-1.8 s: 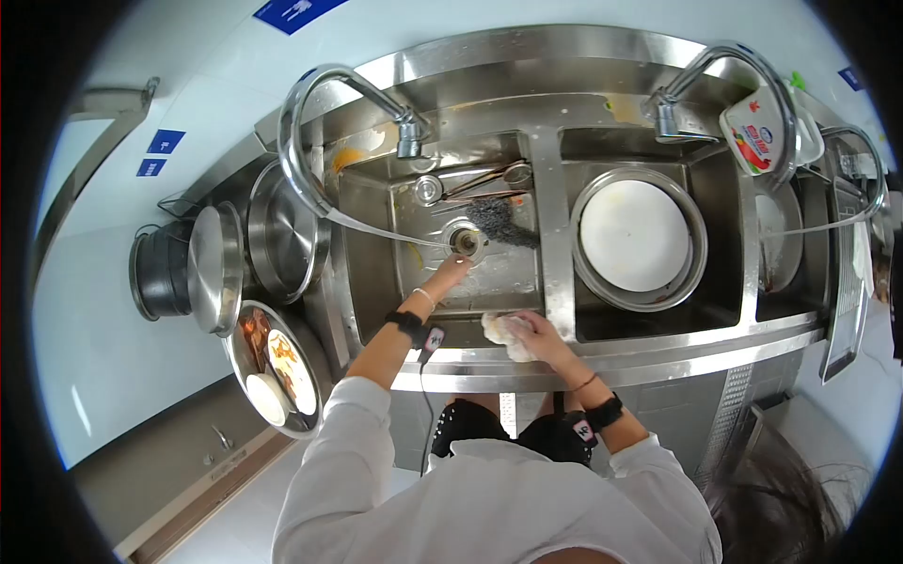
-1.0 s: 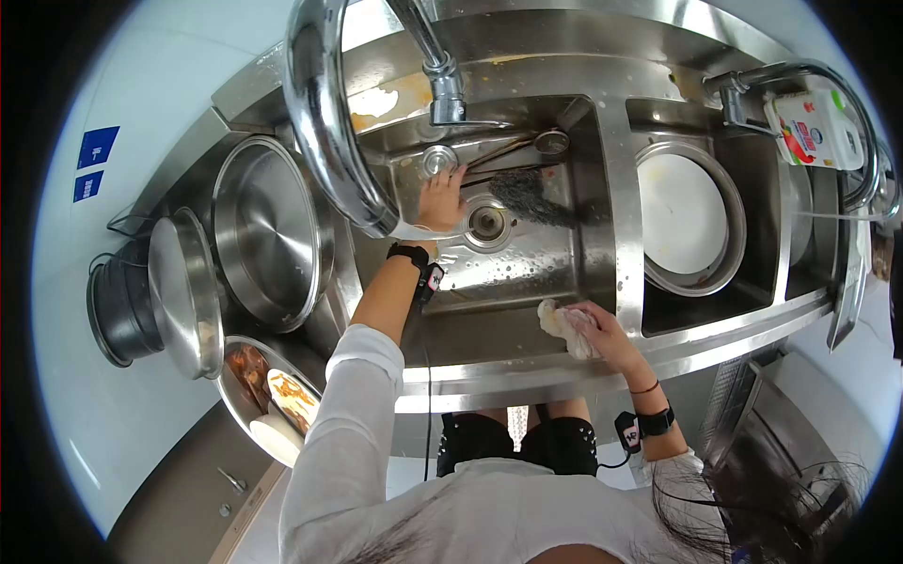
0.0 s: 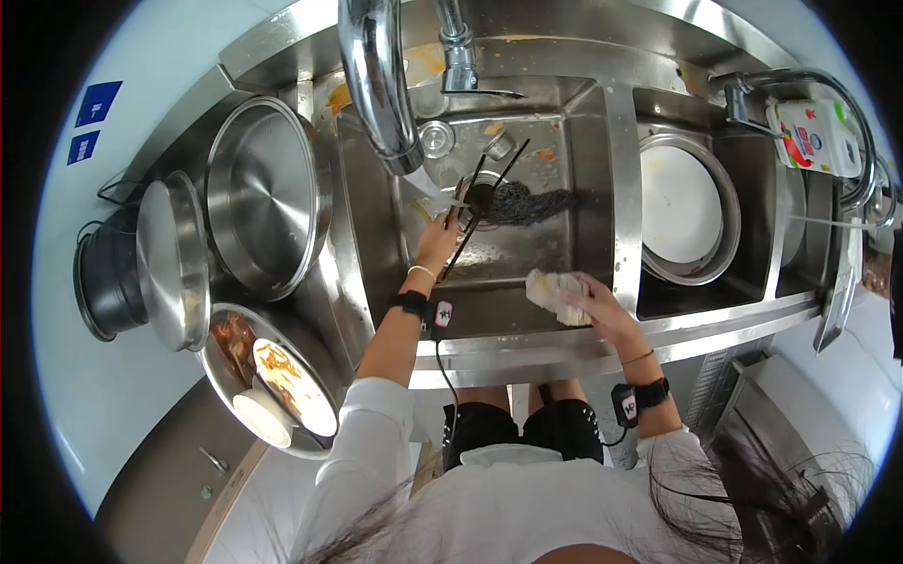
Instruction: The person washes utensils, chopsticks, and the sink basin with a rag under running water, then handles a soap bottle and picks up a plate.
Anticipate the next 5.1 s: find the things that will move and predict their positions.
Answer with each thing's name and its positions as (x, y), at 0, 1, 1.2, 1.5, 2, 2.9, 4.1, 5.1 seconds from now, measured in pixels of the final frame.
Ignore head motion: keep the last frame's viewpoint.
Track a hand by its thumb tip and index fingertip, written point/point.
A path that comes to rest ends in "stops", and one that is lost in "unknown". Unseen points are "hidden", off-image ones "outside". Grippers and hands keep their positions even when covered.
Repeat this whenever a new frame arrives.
white rag: (556, 296) (533, 207) (523, 250) (516, 261) (537, 241) (570, 208) (528, 282) (540, 293)
copper-brown serving utensils: (461, 197) (504, 266) (502, 281) (502, 278) (503, 277) (515, 260) (529, 231) (527, 233)
left hand: (454, 221)/(451, 221) (475, 299)/(480, 278) (480, 300)/(483, 283) (478, 303)/(481, 285) (473, 322)/(482, 291) (523, 309)/(525, 297) (534, 310)/(533, 286) (542, 246)/(557, 260)
right hand: (565, 294)/(559, 282) (535, 225)/(538, 214) (524, 247)/(528, 243) (514, 266)/(516, 254) (541, 224)/(537, 223) (578, 181)/(574, 174) (525, 287)/(531, 273) (531, 294)/(540, 285)

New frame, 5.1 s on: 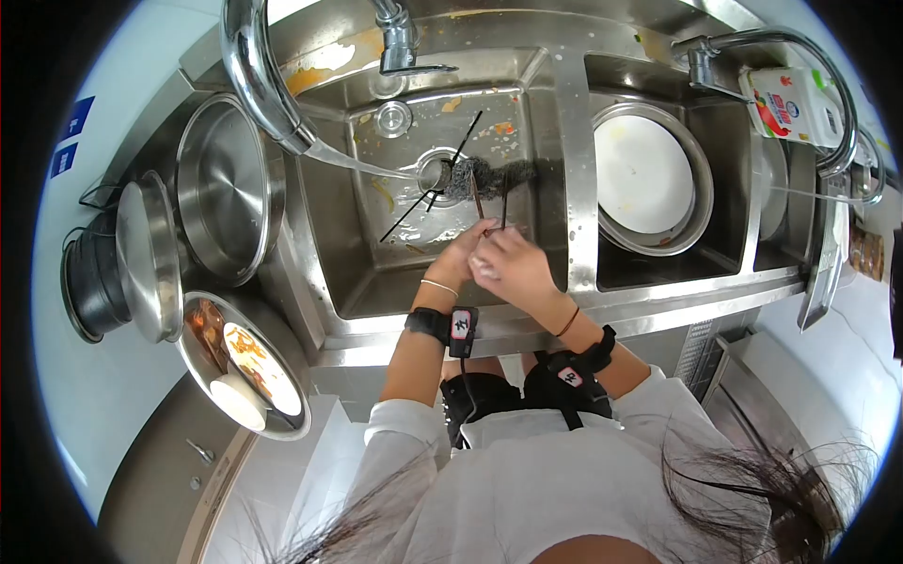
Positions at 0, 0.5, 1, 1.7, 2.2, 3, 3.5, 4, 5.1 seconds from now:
white rag: (487, 264) (488, 231) (476, 179) (470, 213) (499, 182) (534, 285) (516, 224) (546, 295) (533, 296)
copper-brown serving utensils: (488, 207) (478, 198) (482, 198) (461, 229) (465, 195) (529, 221) (470, 258) (651, 253) hidden
left hand: (494, 218)/(510, 231) (470, 203)/(488, 216) (474, 214)/(485, 233) (454, 242)/(449, 255) (461, 247)/(441, 248) (501, 253)/(490, 232) (447, 288)/(437, 276) (644, 285)/(615, 278) (535, 225)/(534, 235)
right hand: (478, 265)/(486, 255) (479, 229)/(492, 221) (465, 176)/(479, 172) (470, 218)/(487, 213) (490, 211)/(481, 194) (531, 264)/(529, 265) (526, 199)/(511, 197) (534, 272)/(532, 277) (532, 285)/(522, 276)

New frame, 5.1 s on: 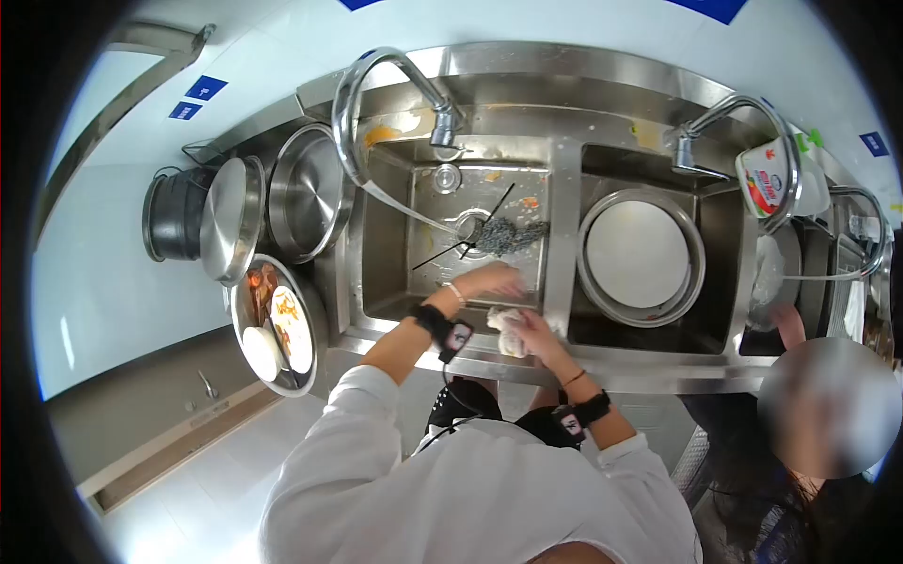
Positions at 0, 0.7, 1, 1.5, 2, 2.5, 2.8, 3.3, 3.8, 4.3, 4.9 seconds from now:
white rag: (506, 330) (500, 262) (501, 216) (505, 218) (518, 206) (511, 208) (539, 200) (533, 209) stops
black chopsticks: (439, 254) (430, 253) (414, 264) (405, 265) (401, 267) (400, 263) (404, 262) (407, 268) (406, 257) (358, 281) (353, 255)
single black chopstick: (492, 213) (492, 213) (492, 213) (492, 213) (492, 213) (492, 213) (470, 235) (482, 241) (445, 252) (364, 296) (352, 272)
left hand: (521, 275)/(523, 286) (413, 281)/(414, 282) (406, 297)/(405, 308) (397, 291)/(401, 304) (396, 302)/(400, 309) (394, 301)/(398, 313) (396, 303)/(401, 316) (401, 303)/(406, 319) (395, 296)/(402, 298) (352, 336)/(377, 335) (348, 318)/(355, 314)
right hand: (507, 321)/(504, 314) (483, 238)/(501, 243) (486, 194)/(507, 197) (494, 195)/(511, 201) (510, 191)/(522, 194) (504, 192)/(520, 190) (496, 195)/(509, 186) (502, 190)/(514, 192) (450, 245)/(452, 236) (412, 358)/(391, 353) (355, 243)/(358, 249)

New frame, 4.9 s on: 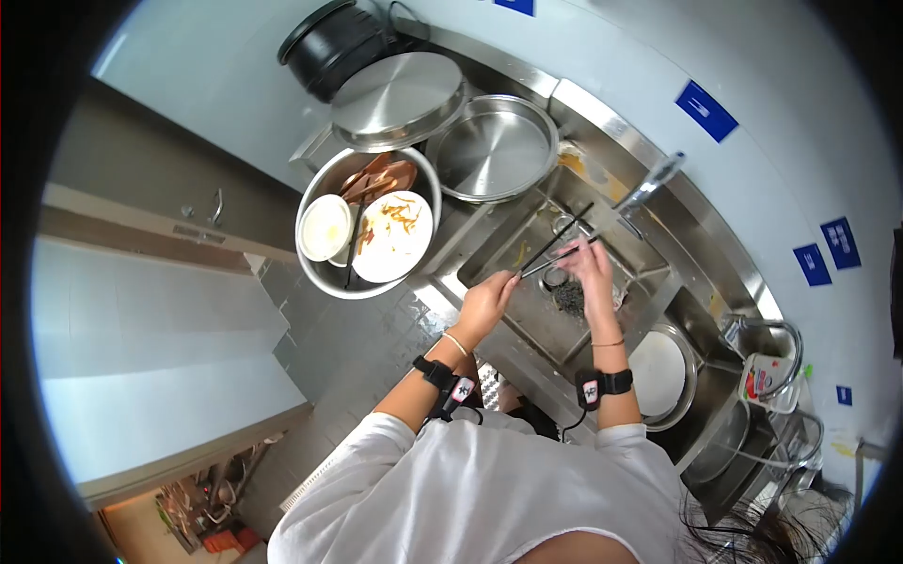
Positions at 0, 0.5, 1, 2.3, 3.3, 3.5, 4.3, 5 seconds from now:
black chopsticks: (553, 243) (498, 243) (470, 238) hidden hidden hidden (480, 242) (464, 243)
left hand: (517, 281)/(514, 281) (484, 278)/(486, 290) (451, 271)/(459, 274) (514, 284)/(508, 291) (506, 269)/(508, 276) (502, 273)/(506, 278) (483, 281)/(487, 288) (455, 312)/(465, 303)
right hand: (585, 243)/(573, 245) (396, 240)/(383, 232) (341, 275)/(338, 273) (329, 280)/(315, 282) (328, 292)/(323, 292) (311, 297)/(301, 294) (333, 279)/(329, 270) (340, 258)/(334, 252)

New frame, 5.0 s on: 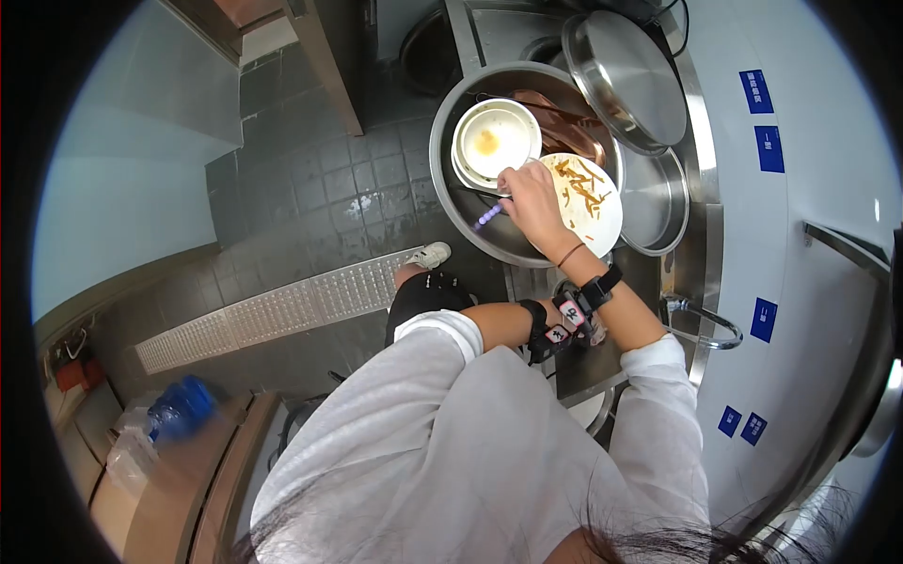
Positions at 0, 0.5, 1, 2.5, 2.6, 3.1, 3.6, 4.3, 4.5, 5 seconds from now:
black chopsticks: (608, 275) (602, 271) hidden (600, 277) (600, 274) (587, 303) (618, 328) (601, 314) (604, 317) (600, 323)
left hand: (576, 333)/(578, 325) (585, 317)/(586, 316) (591, 311)/(590, 316) (570, 303)/(567, 318) (567, 305)/(563, 320) (572, 302)/(570, 320) (622, 315)/(600, 337) (602, 318)/(598, 322) (606, 319)/(601, 324) (603, 325)/(596, 329)
right hand: (506, 197)/(506, 184) (523, 226)/(509, 207) (604, 252)/(562, 227) (474, 208)/(469, 196) (474, 209)/(474, 205) (576, 311)/(588, 305) (591, 359)/(602, 358) (641, 320)/(640, 312) (641, 322)/(639, 314) (656, 347)/(657, 335)

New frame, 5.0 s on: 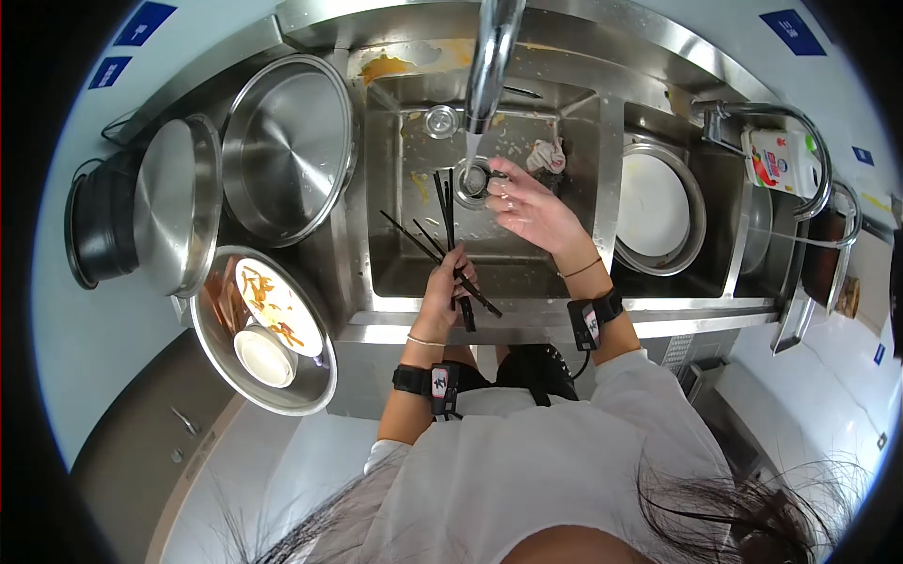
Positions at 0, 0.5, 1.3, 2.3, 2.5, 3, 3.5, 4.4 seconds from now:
white rag: (546, 157) (546, 155) (489, 173) (523, 194) (504, 210) (452, 240) (529, 222) (525, 156)
black chopsticks: (451, 254) (457, 250) (457, 234) (466, 253) (449, 253) (456, 254) (461, 287) (459, 290)
left hand: (459, 245)/(458, 265) (463, 242)/(462, 263) (468, 228)/(471, 242) (453, 284)/(439, 284) (445, 269)/(434, 270) (451, 282)/(439, 285) (457, 291)/(448, 306) (452, 287)/(448, 325)
right hand: (509, 185)/(489, 168) (525, 173)/(531, 161) (494, 189)/(502, 165) (512, 176)/(523, 174) (478, 219)/(488, 211) (456, 249)/(463, 239) (514, 213)/(524, 212) (536, 148)/(546, 142)

